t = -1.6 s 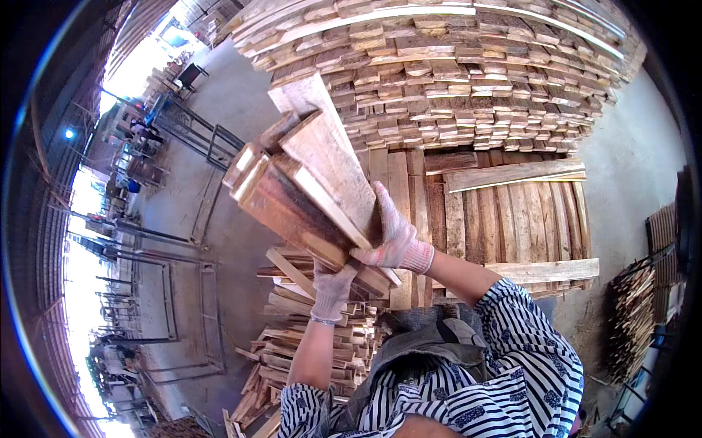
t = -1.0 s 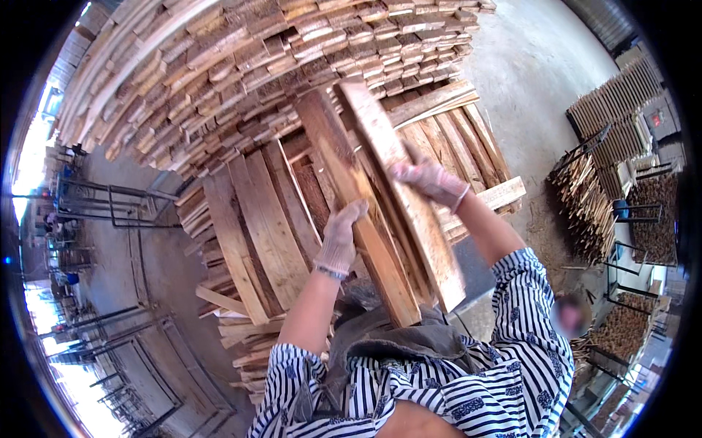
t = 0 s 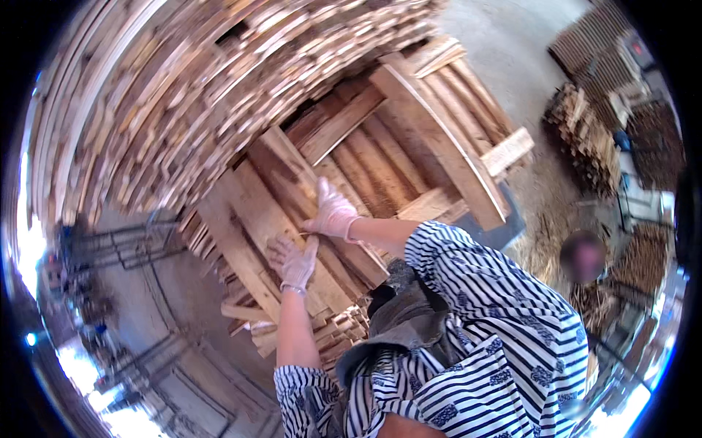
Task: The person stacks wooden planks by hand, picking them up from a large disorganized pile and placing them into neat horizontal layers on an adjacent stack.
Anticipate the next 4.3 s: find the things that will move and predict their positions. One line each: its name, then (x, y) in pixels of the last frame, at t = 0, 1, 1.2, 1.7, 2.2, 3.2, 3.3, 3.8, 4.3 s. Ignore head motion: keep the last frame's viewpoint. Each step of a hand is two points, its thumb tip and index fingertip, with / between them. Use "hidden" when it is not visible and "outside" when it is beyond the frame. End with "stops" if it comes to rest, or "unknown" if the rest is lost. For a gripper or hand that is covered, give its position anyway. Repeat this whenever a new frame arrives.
bundle of wooden planks: (318, 203) (326, 212) (335, 210) stops
wide pale wooden plank: (444, 140) (444, 140) (444, 140) (425, 144) (368, 186) (361, 185) stops
narrow pale wooden plank: (452, 131) (452, 131) (452, 131) (452, 131) (452, 131) (431, 146) (406, 155) (386, 181) (358, 175)
left hand: (314, 238)/(276, 236) (323, 247)/(280, 242) (325, 244)/(281, 237) (325, 251)/(278, 243) (325, 252)/(280, 241) (327, 257)/(279, 247) (329, 257)/(281, 246) (330, 255)/(283, 244) (381, 299)/(353, 288)
right hand: (306, 222)/(323, 176) (329, 199)/(340, 166) (350, 182)/(357, 148) (431, 170)/(427, 142) (360, 190)/(377, 153) (423, 167)/(433, 133) (403, 173)/(408, 144) (387, 168)/(386, 149) (377, 269)/(368, 266)

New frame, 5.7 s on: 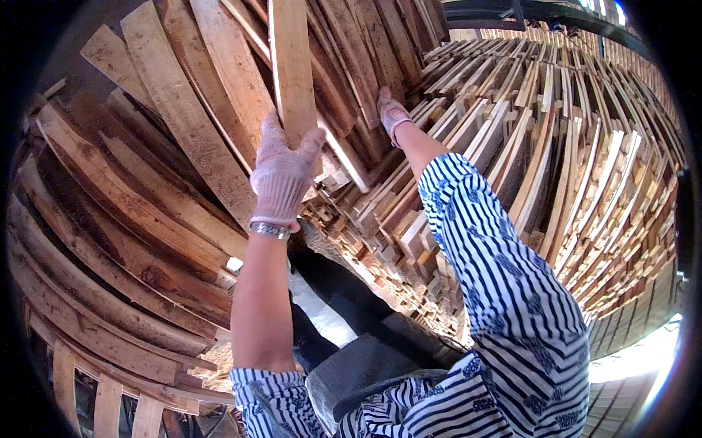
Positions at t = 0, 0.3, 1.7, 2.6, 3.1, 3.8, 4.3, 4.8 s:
bundle of wooden planks: (294, 71) (298, 84) (234, 101) (196, 115) (186, 142) (266, 253) (382, 292) (650, 283)
left hand: (322, 134)/(285, 122) (317, 145)/(296, 137) (188, 178)/(180, 156) (200, 187)/(193, 174) (203, 215)/(175, 193) (294, 301)/(226, 271) (367, 385)/(277, 359) (578, 352)/(618, 298)
right hand: (377, 101)/(387, 87) (355, 116)/(372, 108) (310, 154)/(278, 144) (218, 122)/(257, 104) (205, 148)/(238, 125) (322, 270)/(289, 265) (437, 348)/(363, 301) (589, 370)/(612, 309)

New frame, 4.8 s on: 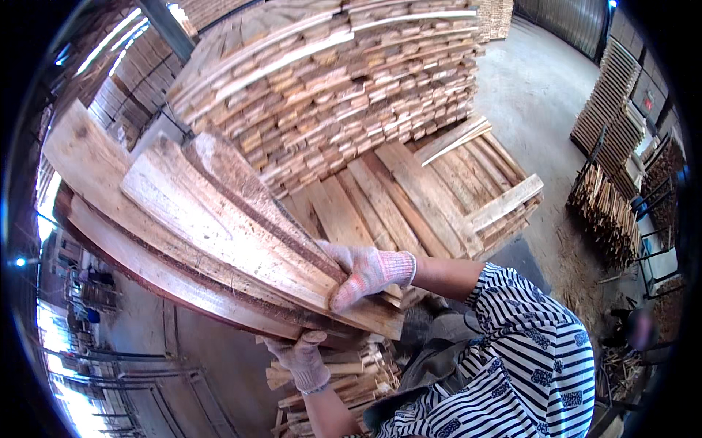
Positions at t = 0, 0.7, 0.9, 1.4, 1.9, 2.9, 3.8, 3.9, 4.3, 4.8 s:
bundle of wooden planks: (225, 235) (328, 163) (323, 173) (329, 175) (322, 183) (320, 189) (322, 169) (317, 175) (333, 177) (331, 179)
knotty wooden plank: hidden hidden (378, 154) (442, 172) (463, 184) (442, 181) (432, 175) stops
grayish wooden plank: hidden hidden hidden hidden hidden hidden hidden hidden (368, 140) (421, 183)
left hand: (315, 328)/(261, 307) (358, 194)/(310, 182) (339, 187)/(296, 183) (345, 184)/(294, 176) (336, 199)/(290, 191) (330, 197)/(295, 195) (344, 183)/(311, 171) (340, 189)/(312, 177) (354, 180)/(307, 179) (340, 167)/(306, 167)
right hand: (337, 311)/(289, 255) (371, 179)/(359, 152) (381, 162)/(381, 150) (430, 179)/(438, 155) (445, 166)/(449, 159) (441, 166)/(445, 148) (329, 153)/(324, 157) (325, 160)/(321, 173) (380, 146)/(376, 129) (432, 189)/(426, 172)

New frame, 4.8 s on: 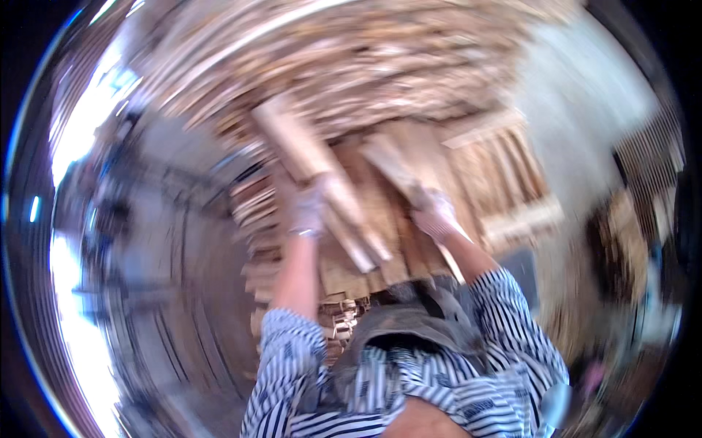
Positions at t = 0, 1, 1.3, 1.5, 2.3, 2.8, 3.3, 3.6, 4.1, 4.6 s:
bundle of wooden planks: (318, 181) (320, 187) (315, 189) (319, 190) (499, 174) (487, 181) (486, 165) (495, 166) (501, 178) (473, 175)
grayish wooden plank: (411, 197) (461, 191) (459, 194) (463, 192) (463, 191) (463, 191) (463, 191) (463, 191) (463, 191) hidden
left hand: (328, 173)/(298, 162) (314, 177)/(285, 165) (308, 178)/(278, 167) (308, 174)/(280, 162) (401, 226)/(371, 189) (398, 237)/(371, 198) unknown
right hand: (418, 210)/(420, 189) (465, 193)/(474, 184) (463, 195)/(473, 185) (461, 195)/(477, 182) (489, 192)/(512, 161) (487, 182)/(489, 172) (487, 189)/(492, 158) (492, 185)/(502, 163) (501, 174)/(511, 163) (461, 203)/(462, 184)

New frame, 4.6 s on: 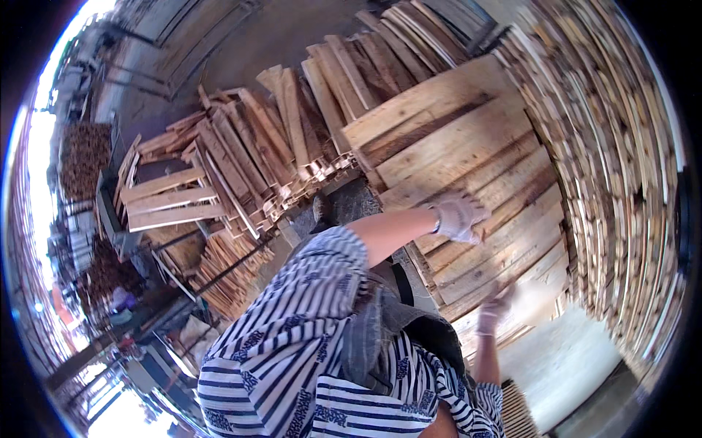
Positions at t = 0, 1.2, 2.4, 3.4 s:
bundle of wooden planks: hidden (361, 105) (343, 107) (314, 131)
left hand: (475, 243)/(484, 211) (298, 204)/(303, 204) (309, 117)/(279, 112) (282, 138)/(274, 138)
right hand: (495, 288)/(509, 282) (392, 122)/(396, 130) (351, 108)/(360, 116) (313, 117)/(320, 123)

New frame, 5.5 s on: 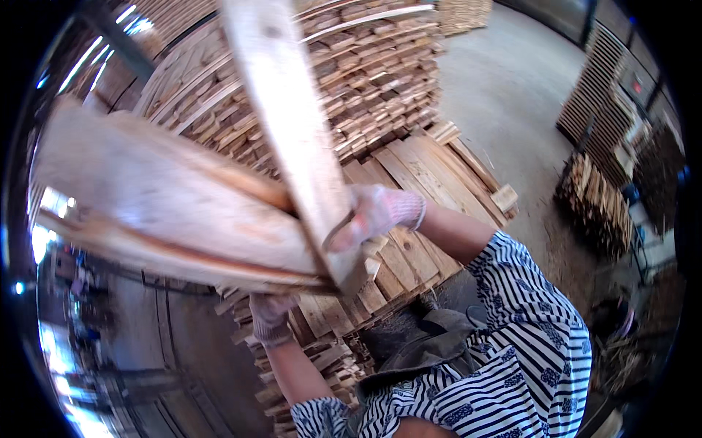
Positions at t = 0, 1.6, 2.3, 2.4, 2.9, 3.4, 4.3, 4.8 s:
bundle of wooden planks: (203, 203) (294, 185) (291, 197) (290, 198) (292, 198) (291, 198) (271, 214) (287, 205)
light wooden plank: hidden (332, 174) (408, 167) (409, 165) (436, 184) (432, 190) stops
dark bark-edged plank: hidden hidden (413, 170) (416, 183) (416, 183) (412, 198) (466, 148) (468, 152)
left hand: (249, 274)/(275, 257) (303, 195)/(261, 198) (286, 198)/(250, 201) (282, 199)/(251, 201) (282, 195)/(253, 202) (282, 192)/(257, 199) (266, 211)/(242, 213) (276, 204)/(258, 205)
right hand: (335, 258)/(305, 213) (346, 206)/(348, 171) (412, 193)/(423, 162) (414, 188)/(424, 159) (434, 188)/(437, 173) (398, 211)/(403, 184) (457, 173)/(456, 156) (465, 165)/(470, 151)

